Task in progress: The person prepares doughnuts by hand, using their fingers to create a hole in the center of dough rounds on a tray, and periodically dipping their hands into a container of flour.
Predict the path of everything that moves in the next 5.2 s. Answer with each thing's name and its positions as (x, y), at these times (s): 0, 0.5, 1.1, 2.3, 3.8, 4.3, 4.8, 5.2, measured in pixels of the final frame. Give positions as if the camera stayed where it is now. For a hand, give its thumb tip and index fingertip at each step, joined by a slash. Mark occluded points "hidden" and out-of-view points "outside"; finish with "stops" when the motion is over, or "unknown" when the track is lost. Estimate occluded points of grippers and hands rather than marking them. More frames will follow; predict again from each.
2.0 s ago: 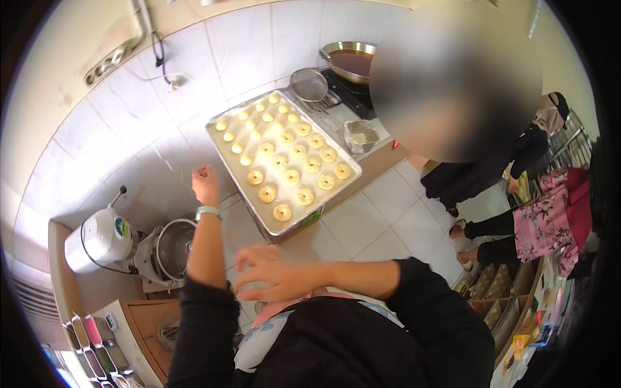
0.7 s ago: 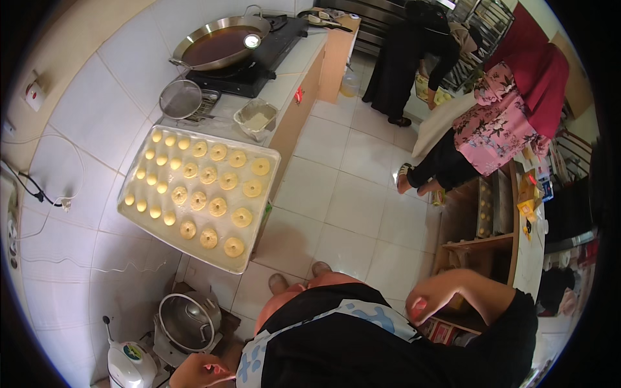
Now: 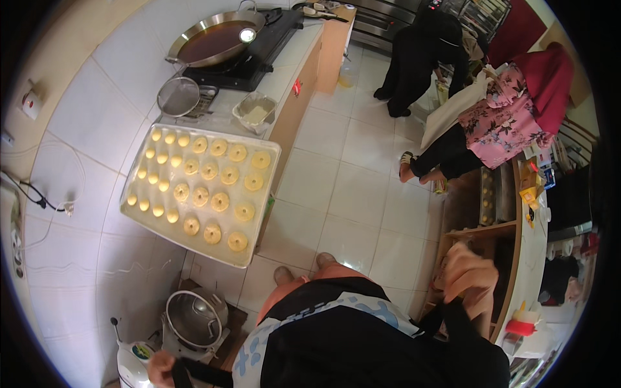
left hand: (177, 359)/(174, 357) (247, 345)/(239, 341) outside unknown
right hand: (442, 312)/(444, 308) (406, 313)/(401, 308) (438, 344)/(422, 353) (284, 297)/(282, 280) outside unknown

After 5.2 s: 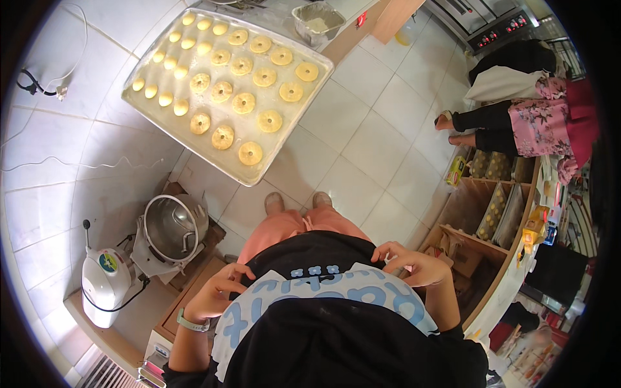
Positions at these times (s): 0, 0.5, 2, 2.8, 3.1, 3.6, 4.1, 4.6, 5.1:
left hand: (250, 310)/(256, 287) (201, 239)/(202, 242) (231, 241)/(235, 253) (206, 207)/(215, 210) (214, 121)/(228, 110) (162, 153)/(181, 120) (178, 209)/(184, 191) (179, 205)/(180, 193) (181, 194)/(183, 183)
right hand: (392, 289)/(381, 278) (379, 221)/(378, 219) (340, 193)/(347, 195) (314, 42)/(315, 42) (307, 29)/(301, 27) (190, 116)/(178, 101) (192, 123)/(179, 109) (196, 106)/(184, 102) (199, 108)/(193, 106)

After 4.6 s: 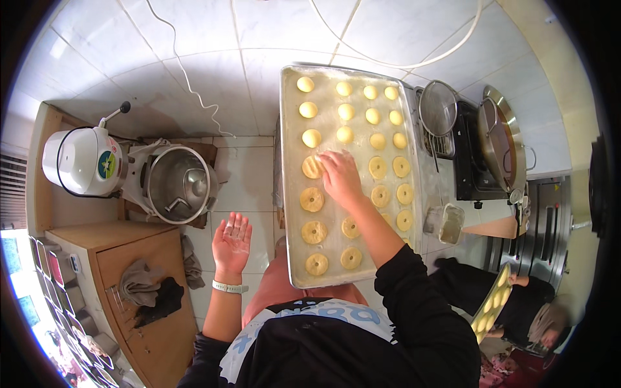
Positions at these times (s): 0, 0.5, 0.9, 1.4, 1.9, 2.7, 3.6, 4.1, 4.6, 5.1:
pale yellow dough round: (312, 167) (313, 165) (311, 197) (370, 200) (401, 214) (406, 235) (404, 243) (394, 243) (323, 173) (311, 167)
left hand: (222, 221)/(232, 214) (235, 220)/(245, 214) (305, 200)/(312, 203) (364, 202)/(367, 201) (395, 213)/(392, 199) (403, 219)/(397, 216) (400, 225)/(393, 221) (388, 228)/(382, 227) (241, 230)/(247, 221) (239, 210)/(246, 208)
right hand: (323, 173)/(319, 156) (322, 176)/(321, 168) (312, 207)/(317, 196) (372, 218)/(375, 201) (403, 216)/(403, 200) (410, 229)/(406, 213) (410, 237)/(406, 220) (398, 235)/(391, 214) (322, 173)/(318, 166) (434, 188)/(435, 181)

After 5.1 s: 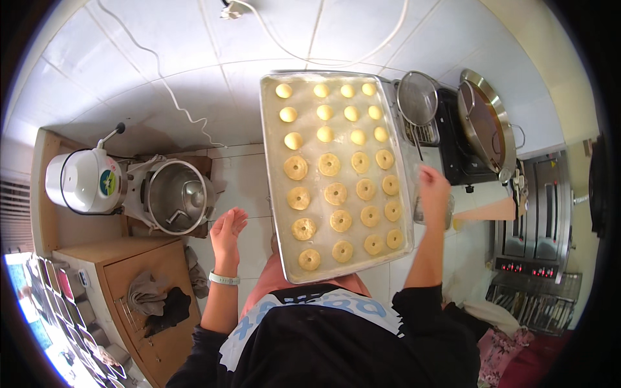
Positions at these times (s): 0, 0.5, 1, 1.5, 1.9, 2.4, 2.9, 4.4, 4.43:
pale yellow dough round: (293, 141) (293, 141) (293, 141) (293, 141) (294, 141) (294, 141) (294, 142) (328, 197) (327, 197)
left hand: (231, 213)/(238, 210) (289, 180)/(293, 170) (294, 179)/(297, 169) (292, 175)/(306, 171) (218, 195)/(246, 181) (222, 210)/(238, 198) (223, 215)/(235, 204) (318, 189)/(319, 181) (318, 189)/(319, 182)
right hand: (419, 178)/(420, 171) (431, 208)/(431, 204) (438, 214)/(442, 211) (326, 202)/(328, 177) (288, 161)/(291, 136) (298, 148)/(296, 129) (304, 149)/(298, 143) (335, 192)/(330, 178) (336, 193)/(331, 179)

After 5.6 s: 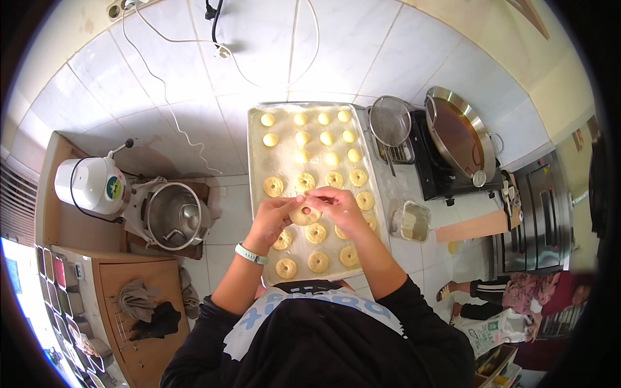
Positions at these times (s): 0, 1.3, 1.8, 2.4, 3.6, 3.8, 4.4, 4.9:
pale yellow dough round: (305, 211) (314, 208) (307, 212) (271, 163) stops
left hand: (297, 198)/(301, 200) (309, 197)/(312, 203) (302, 202)/(306, 204) (224, 248)/(229, 248) (278, 165)/(310, 173) (241, 172)/(276, 172) (230, 207)/(246, 200) (236, 209)/(247, 202)
right hand: (313, 203)/(309, 194) (318, 203)/(313, 190) (309, 218)/(301, 209) (274, 165)/(273, 161) (304, 195)/(312, 174) (292, 165)/(299, 146) (295, 171)/(301, 152) (314, 166)/(308, 158)

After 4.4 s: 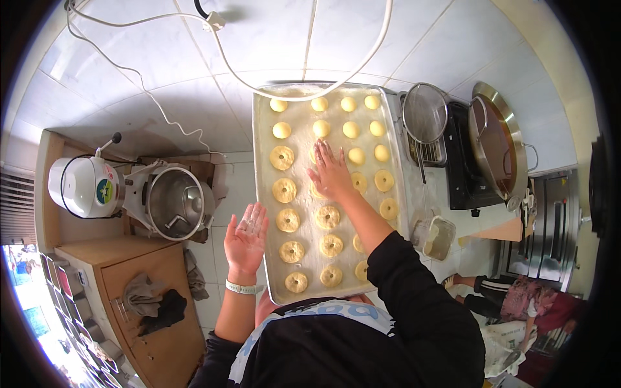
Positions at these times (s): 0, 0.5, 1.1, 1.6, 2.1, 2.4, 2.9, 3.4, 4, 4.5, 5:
pale yellow dough round: (320, 153) (321, 155) (323, 163) (302, 225) (332, 245) (360, 256) (376, 276) (387, 278) (338, 268) (303, 261) (305, 263)
left hand: (233, 217)/(252, 205) (240, 219)/(253, 208) (268, 219)/(285, 212) (295, 224)/(306, 223) (327, 249)/(328, 234) (354, 258)/(353, 243) (373, 274)/(373, 263) (383, 269)/(381, 261) (331, 259)/(335, 253) (296, 247)/(302, 245) (307, 249)/(310, 249)
right hand: (311, 168)/(319, 145) (334, 163)/(327, 153) (319, 168)/(325, 160) (308, 242)/(315, 228) (343, 249)/(344, 233) (373, 257)/(371, 240) (388, 275)/(383, 261) (395, 280)/(390, 264) (350, 268)/(345, 249) (312, 265)/(310, 247) (310, 266)/(312, 246)

